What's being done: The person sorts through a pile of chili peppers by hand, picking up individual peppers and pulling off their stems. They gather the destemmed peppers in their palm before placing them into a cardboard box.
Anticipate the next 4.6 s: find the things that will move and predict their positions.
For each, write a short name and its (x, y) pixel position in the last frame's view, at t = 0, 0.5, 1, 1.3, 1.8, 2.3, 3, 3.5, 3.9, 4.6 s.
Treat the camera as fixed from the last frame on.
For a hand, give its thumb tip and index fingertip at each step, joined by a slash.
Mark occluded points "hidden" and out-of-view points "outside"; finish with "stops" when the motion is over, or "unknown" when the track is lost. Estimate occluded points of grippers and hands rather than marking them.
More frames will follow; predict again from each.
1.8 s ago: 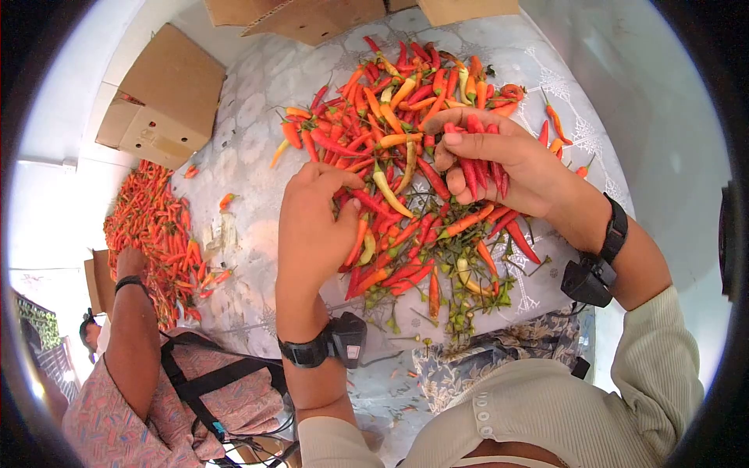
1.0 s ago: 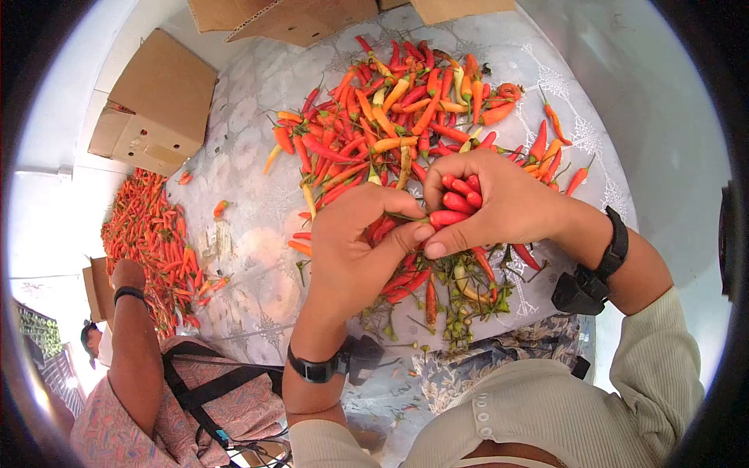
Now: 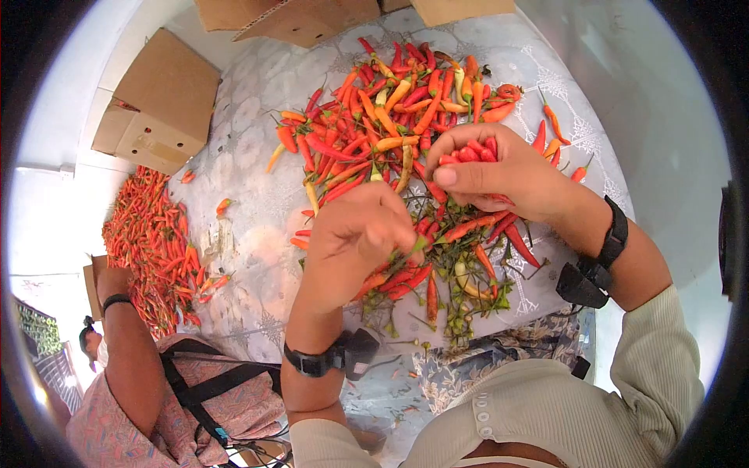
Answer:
bunch of red chili peppers: (470, 158) (464, 171) (470, 141) (469, 144) (497, 158) (483, 197) (495, 115) (480, 129) (474, 142) (461, 186)
long red chili pepper: (332, 152) (346, 150) (400, 156) (420, 170) (403, 166) (416, 182) (406, 164) (416, 161) (441, 177) (445, 206)
left hand: (391, 233)/(413, 241) (351, 159)/(339, 154) (395, 186)/(386, 163) (419, 201)/(404, 170) (397, 184)/(372, 154) (348, 174)/(325, 152) (355, 170)/(351, 161) (394, 190)/(387, 178) (442, 229)/(440, 215) (423, 205)/(411, 203)
right hand: (440, 183)/(433, 177) (434, 196)/(442, 195) (438, 147)/(448, 159) (434, 158)/(442, 153) (480, 204)/(494, 170) (481, 221)/(490, 195) (462, 105)/(461, 107) (442, 148)/(457, 152) (432, 162)/(439, 161) (429, 234)/(444, 212)

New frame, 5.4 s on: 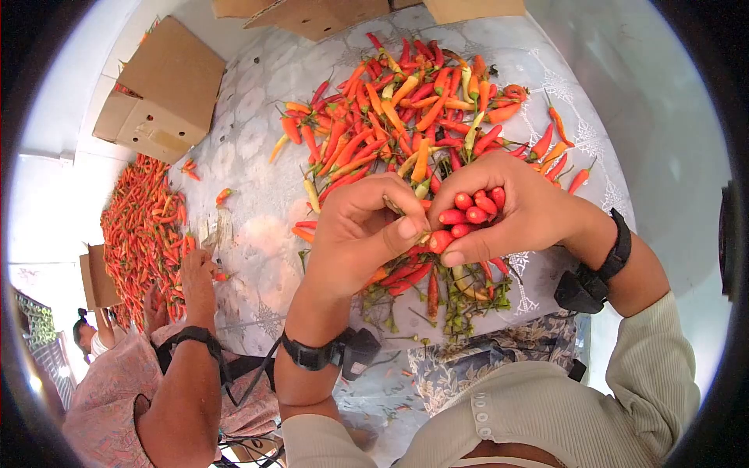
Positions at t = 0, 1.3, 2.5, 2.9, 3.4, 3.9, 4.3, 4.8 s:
bunch of red chili peppers: (470, 211) (496, 141) (468, 168) (465, 186) (465, 186) (476, 141) (478, 139) (470, 159)
long red chili pepper: (441, 241) (501, 141) hidden hidden hidden hidden hidden hidden
red chili pepper: hidden (386, 179) (443, 175) (441, 196) (443, 195) (460, 131) hidden hidden
curved red chili pepper: (427, 255) (427, 255) (427, 255) (427, 255) (427, 255) (427, 255) (429, 266) (440, 233)
left hand: (423, 227)/(421, 223) (384, 194)/(370, 185) (432, 209)/(418, 202) (420, 207)/(414, 191) (423, 208)/(410, 199) (344, 213)/(360, 219) (424, 256)/(415, 240) (411, 223)/(403, 212)
right hand: (450, 268)/(445, 242) (469, 103)/(462, 119) (432, 203)/(431, 181) (431, 230)/(435, 207) (432, 228)/(443, 206) (441, 150)/(448, 152) (440, 153)/(459, 161) (431, 200)/(449, 179)

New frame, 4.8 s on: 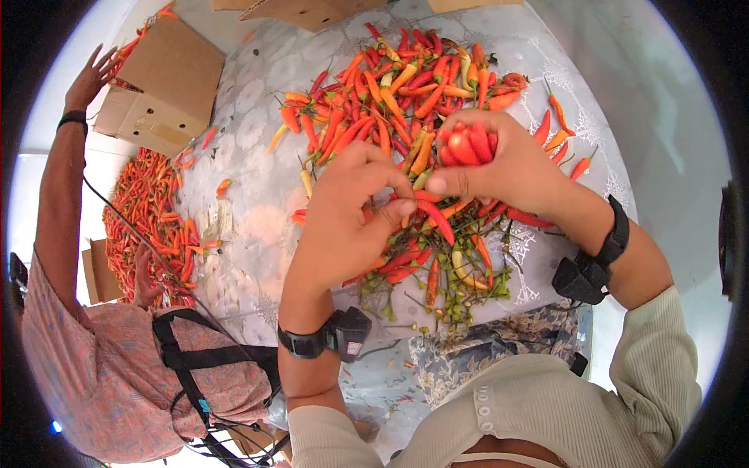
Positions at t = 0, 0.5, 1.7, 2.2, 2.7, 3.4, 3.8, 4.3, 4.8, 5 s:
bunch of red chili peppers: (468, 144) (458, 177) (462, 155) (478, 127) (472, 138) (469, 151) (467, 155) (455, 201) (470, 142) (469, 142)
curved red chili pepper: (438, 219) (450, 188) (463, 167) hidden hidden hidden hidden hidden hidden hidden
slender curved red chili pepper: hidden hidden (432, 215) (434, 206) (425, 193) (421, 173) (391, 171) (420, 182) (449, 194) (447, 195)
left hand: (409, 210)/(400, 198) (413, 199)/(409, 187) (418, 210)/(410, 207) (426, 205)/(418, 182) (417, 177)/(402, 159) (415, 176)/(406, 154) (368, 157)/(352, 143) (376, 155)/(361, 143) (417, 188)/(410, 172) (416, 188)/(408, 178)
right hand: (427, 185)/(447, 165) (431, 212)/(434, 183) (456, 175)/(450, 144) (456, 143)/(459, 109) (433, 162)/(445, 132) (430, 185)/(445, 165) (440, 190)/(446, 157) (466, 213)/(449, 190) (433, 179)/(443, 153) (429, 171)/(451, 166)

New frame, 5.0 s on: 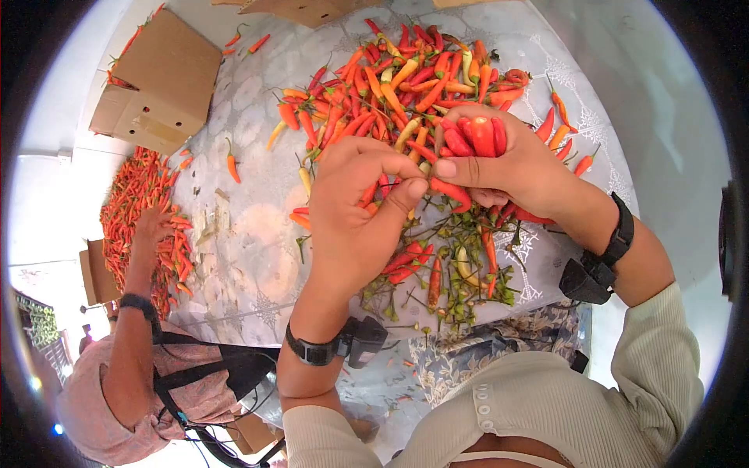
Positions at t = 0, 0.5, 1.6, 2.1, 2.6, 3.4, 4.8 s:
bunch of red chili peppers: (474, 138) (474, 146) (487, 178) (489, 135) (484, 138) (514, 92) hidden
slender curved red chili pepper: (452, 192) (433, 173) (451, 230) (449, 149) (446, 138) hidden hidden
left hand: (419, 185)/(411, 175) (414, 177)/(402, 170) (428, 228)/(427, 220) (416, 242)/(416, 222) (434, 211)/(429, 202) (316, 143)/(311, 145) (314, 140)/(311, 143)
right hand: (434, 167)/(455, 163) (434, 185)/(443, 156) (462, 236)/(451, 204) (453, 128)/(436, 131) (466, 98)/(434, 115) (479, 88)/(470, 85) (522, 73)/(520, 47)

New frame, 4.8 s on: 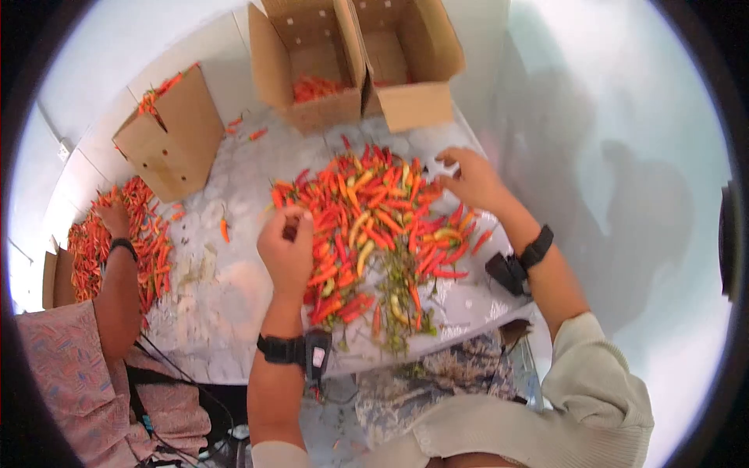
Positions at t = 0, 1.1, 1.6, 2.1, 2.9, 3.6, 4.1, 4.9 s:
red chili pepper: hidden hidden hidden (362, 227) (392, 233) (396, 209) (397, 223) (397, 248)
orange-red chili pepper: hidden hidden hidden hidden hidden hidden (364, 282) (374, 257)
left hand: (305, 215)/(303, 217) (314, 212)/(311, 211) (311, 215)/(308, 214) (346, 225)/(342, 223) (364, 244)/(360, 245) (369, 301)/(360, 287) (367, 265)/(362, 263) (367, 252)/(361, 250)
right hand: (439, 179)/(440, 162) (407, 225)/(394, 216) (386, 248)/(376, 244) (372, 240)/(374, 227) (376, 248)/(373, 238) (384, 213)/(379, 204) (382, 211)/(375, 221) (372, 270)/(376, 264)

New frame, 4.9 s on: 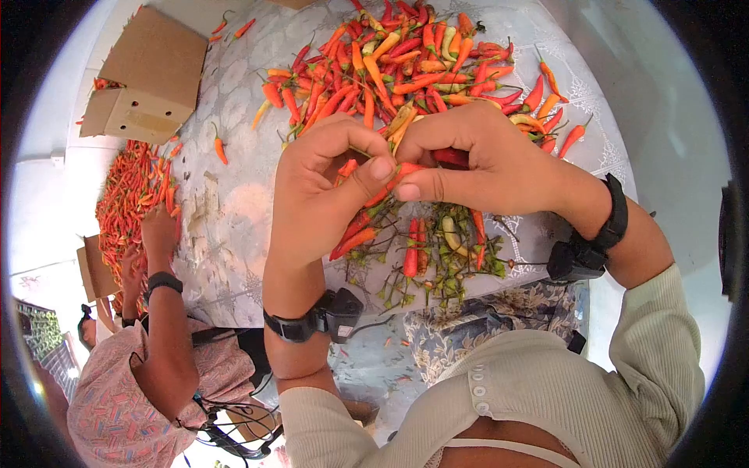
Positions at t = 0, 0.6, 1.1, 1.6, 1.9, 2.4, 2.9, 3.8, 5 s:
orange-red chili pepper: (408, 172) (425, 203) (426, 178) (428, 154) (442, 137) (442, 149) (446, 150) hidden hidden
small red chili pepper: (412, 248) (412, 248) (409, 208) (406, 168) (411, 153) (408, 166) (408, 169) (448, 105) (429, 136)
orange chili pepper: hidden hidden hidden hidden hidden hidden hidden (336, 157) (401, 140)
left hand: (395, 165)/(386, 159) (320, 158)/(335, 154) (344, 145)/(358, 148) (344, 128)/(358, 125) (396, 152)/(387, 136) (392, 165)/(383, 162) (387, 163)/(380, 160) (362, 150)/(348, 148) (391, 139)/(385, 131)
right hand: (405, 201)/(414, 182) (407, 226)/(415, 213) (432, 261)/(414, 256) (392, 182)/(400, 167) (401, 183)/(417, 147) (400, 193)/(412, 163) (405, 190)/(411, 161) (429, 67)/(424, 81) (403, 164)/(409, 141)

